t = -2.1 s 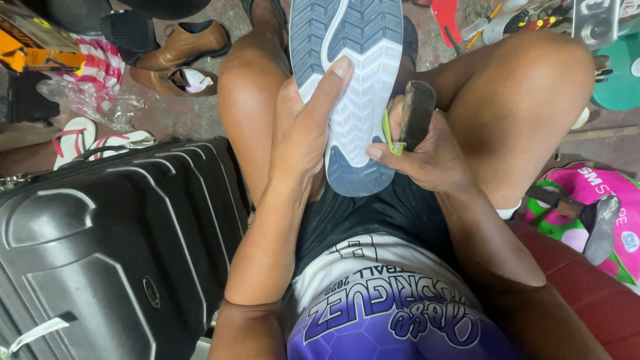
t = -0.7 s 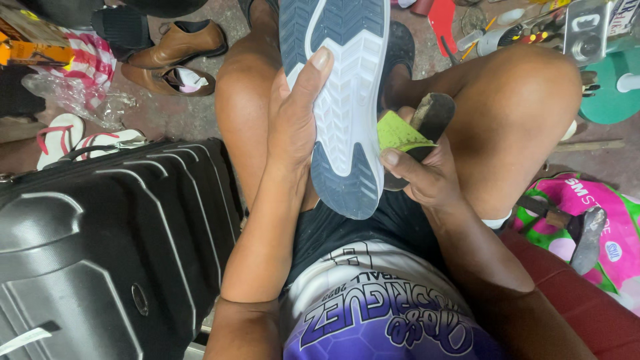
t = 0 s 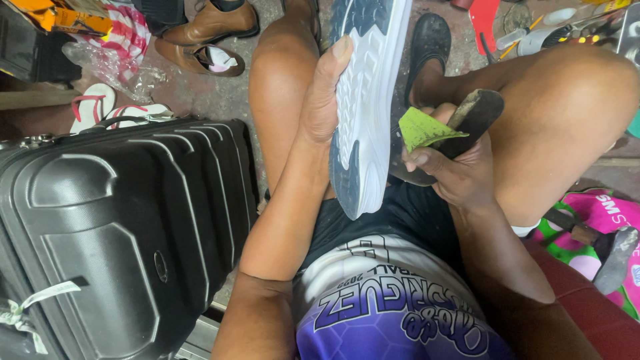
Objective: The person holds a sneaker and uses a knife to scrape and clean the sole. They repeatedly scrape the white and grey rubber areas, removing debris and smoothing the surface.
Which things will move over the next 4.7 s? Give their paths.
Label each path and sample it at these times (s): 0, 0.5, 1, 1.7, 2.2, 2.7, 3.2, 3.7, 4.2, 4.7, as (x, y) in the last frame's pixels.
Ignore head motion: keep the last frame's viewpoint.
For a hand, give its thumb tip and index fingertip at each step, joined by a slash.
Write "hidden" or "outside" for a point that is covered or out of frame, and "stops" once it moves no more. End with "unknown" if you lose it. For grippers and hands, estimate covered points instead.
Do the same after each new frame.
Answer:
sneaker with white and grey sole: (368, 85) (371, 85) (371, 74) (381, 58) (384, 56) (385, 55) (383, 55) (376, 55) (364, 60) (367, 49)
curved dark knife: (452, 138) (456, 135) (465, 132) (449, 129) (454, 133) (453, 137) (448, 141) (446, 141) (446, 155) (481, 133)
green sandpaper piece: (425, 129) (429, 119) (436, 113) (423, 111) (425, 127) (424, 133) (417, 138) (414, 137) (415, 136) (480, 90)
left hand: (341, 42)/(379, 37) (341, 49)/(384, 44) (353, 43)/(380, 38) (376, 24)/(374, 21) (372, 21)/(385, 23) (371, 25)/(388, 20) (370, 26)/(390, 13) (358, 24)/(387, 13) (347, 25)/(368, 9) (359, 28)/(365, 4)
right hand: (412, 154)/(428, 147) (421, 144)/(429, 135) (434, 137)/(445, 116) (423, 123)/(421, 107) (403, 148)/(426, 139) (402, 154)/(423, 144) (397, 158)/(419, 142) (393, 156)/(411, 144) (404, 156)/(407, 151) (471, 111)/(466, 90)

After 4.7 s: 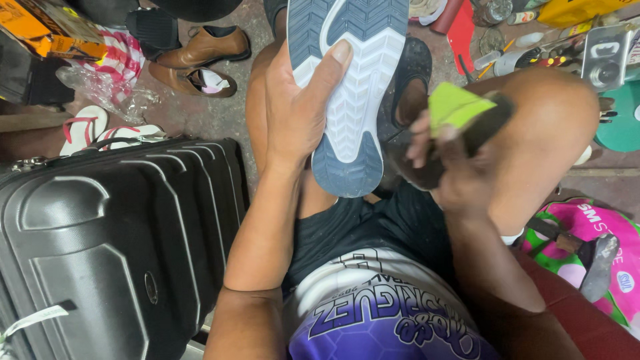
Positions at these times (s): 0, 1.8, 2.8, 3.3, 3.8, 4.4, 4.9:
sneaker with white and grey sole: (350, 70) (374, 60) (373, 22) (346, 27) (353, 41) (398, 57) (401, 55)
curved dark knife: (458, 145) (609, 91) (435, 102) (410, 111) (403, 121) (597, 133) (538, 120)
left hand: (342, 52)/(346, 31) (344, 31)/(372, 5) (260, 68)/(263, 79) (302, 26)/(330, 13) (320, 20)/(352, 17) (387, 31)/(401, 33) (383, 30)/(400, 28)
right hand: (448, 125)/(443, 106) outside (382, 134)/(385, 86) (357, 134)/(366, 89) (356, 150)/(371, 101) outside outside/(600, 91)

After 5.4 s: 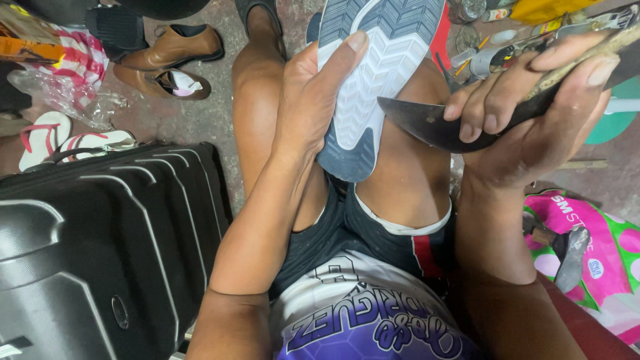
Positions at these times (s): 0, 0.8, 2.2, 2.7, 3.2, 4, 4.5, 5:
sneaker with white and grey sole: (374, 68) (372, 70) (392, 93) (387, 97) stops
curved dark knife: (500, 115) (502, 131) (492, 119) (483, 122) (484, 123) (480, 122) (470, 118) (475, 120)
left hand: (355, 42)/(372, 40) (356, 40)/(375, 42) (394, 70)/(398, 85) (394, 74)/(391, 91) (394, 72)/(393, 89) (397, 75)/(393, 91) (399, 75)/(399, 86) (396, 75)/(397, 85)
right hand: (618, 78)/(540, 84) (616, 113)/(538, 106) (620, 92)/(539, 84) (602, 96)/(517, 89) (588, 96)/(512, 95) (584, 82)/(501, 100) (574, 67)/(498, 88) (565, 62)/(501, 84)

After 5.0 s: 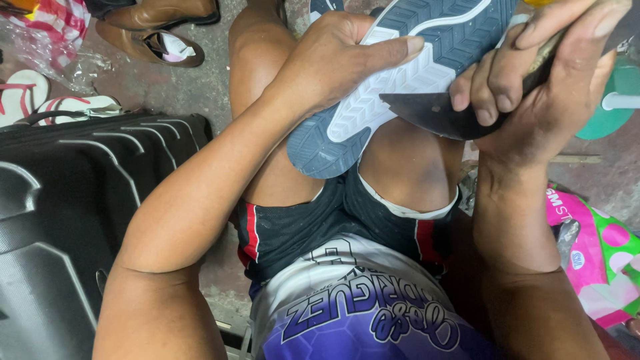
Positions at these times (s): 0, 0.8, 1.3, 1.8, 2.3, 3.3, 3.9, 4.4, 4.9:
sneaker with white and grey sole: (404, 72) (402, 72) (402, 73) (355, 17) (396, 31) (402, 40) (385, 43) (397, 46) (401, 42)
curved dark knife: (497, 102) (501, 104) (496, 102) (541, 129) (440, 81) (418, 99) (405, 104) (391, 131) (391, 131)
left hand: (418, 45)/(414, 59) (413, 47)/(414, 56) (414, 49)/(408, 64) outside (358, 49)/(374, 6) (337, 79)/(350, 50) (326, 69)/(344, 52) (330, 69)/(351, 50) (333, 64)/(356, 45)
right hand: (609, 41)/(530, 64) (617, 44)/(530, 70) (620, 44)/(529, 69) outside/(559, 76) (391, 90)/(393, 38) (368, 102)/(383, 40) (368, 95)/(372, 37) (369, 100)/(371, 46) (373, 101)/(378, 43)

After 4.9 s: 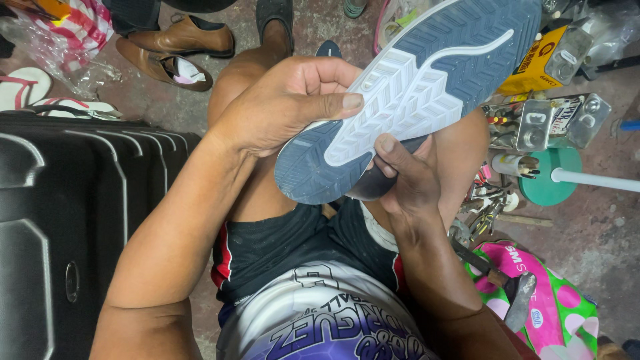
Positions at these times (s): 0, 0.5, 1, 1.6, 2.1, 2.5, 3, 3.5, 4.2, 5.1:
sneaker with white and grey sole: (408, 95) (409, 100) (410, 99) (415, 101) (401, 103) (399, 111) (397, 102) (389, 72) (373, 86) (401, 109)
curved dark knife: (392, 165) (392, 166) (392, 168) (391, 171) (451, 206) (502, 208) (502, 211) (426, 147) (466, 170) (488, 174)
left hand: (354, 103)/(373, 92) (358, 111)/(375, 96) (366, 101)/(380, 97) (372, 105)/(390, 91) (364, 102)/(380, 93) (362, 105)/(378, 100) (370, 97)/(380, 93) (377, 66)/(386, 55) (367, 73)/(376, 68) (398, 92)/(406, 89)
right hand: (382, 137)/(387, 95) (379, 144)/(383, 100) (379, 144)/(386, 95) (381, 148)/(389, 97) (495, 172)/(458, 176) (603, 207)/(566, 189) (605, 189)/(558, 186) (360, 164)/(406, 142) (470, 164)/(461, 161) (575, 157)/(523, 150)

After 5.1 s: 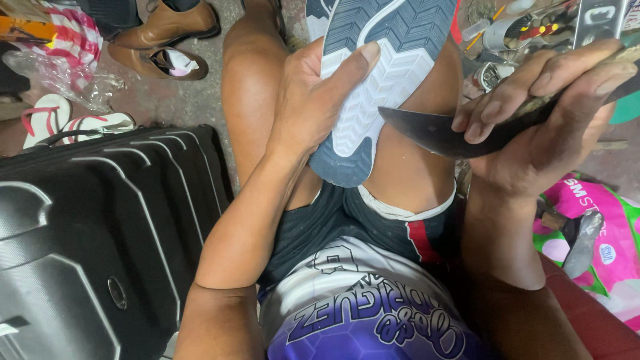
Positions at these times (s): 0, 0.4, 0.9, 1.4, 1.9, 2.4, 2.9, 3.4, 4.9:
curved dark knife: (500, 130) (499, 129) (503, 126) (504, 125) (497, 125) (488, 128) (489, 125) (478, 116) (472, 109)
left hand: (370, 53)/(382, 46) (373, 55)/(383, 53) (377, 58)/(386, 55) (381, 59)/(389, 55) (380, 59)/(385, 57) (379, 56)/(385, 53) (377, 53)/(387, 47) (385, 55)/(393, 39) (384, 56)/(385, 35)
right hand: (618, 90)/(544, 91) (611, 79)/(543, 84) (615, 70)/(544, 85) (622, 59)/(546, 84) (605, 57)/(535, 83) (596, 88)/(522, 100) (590, 77)/(520, 92) (584, 80)/(515, 74) (553, 47)/(501, 69)

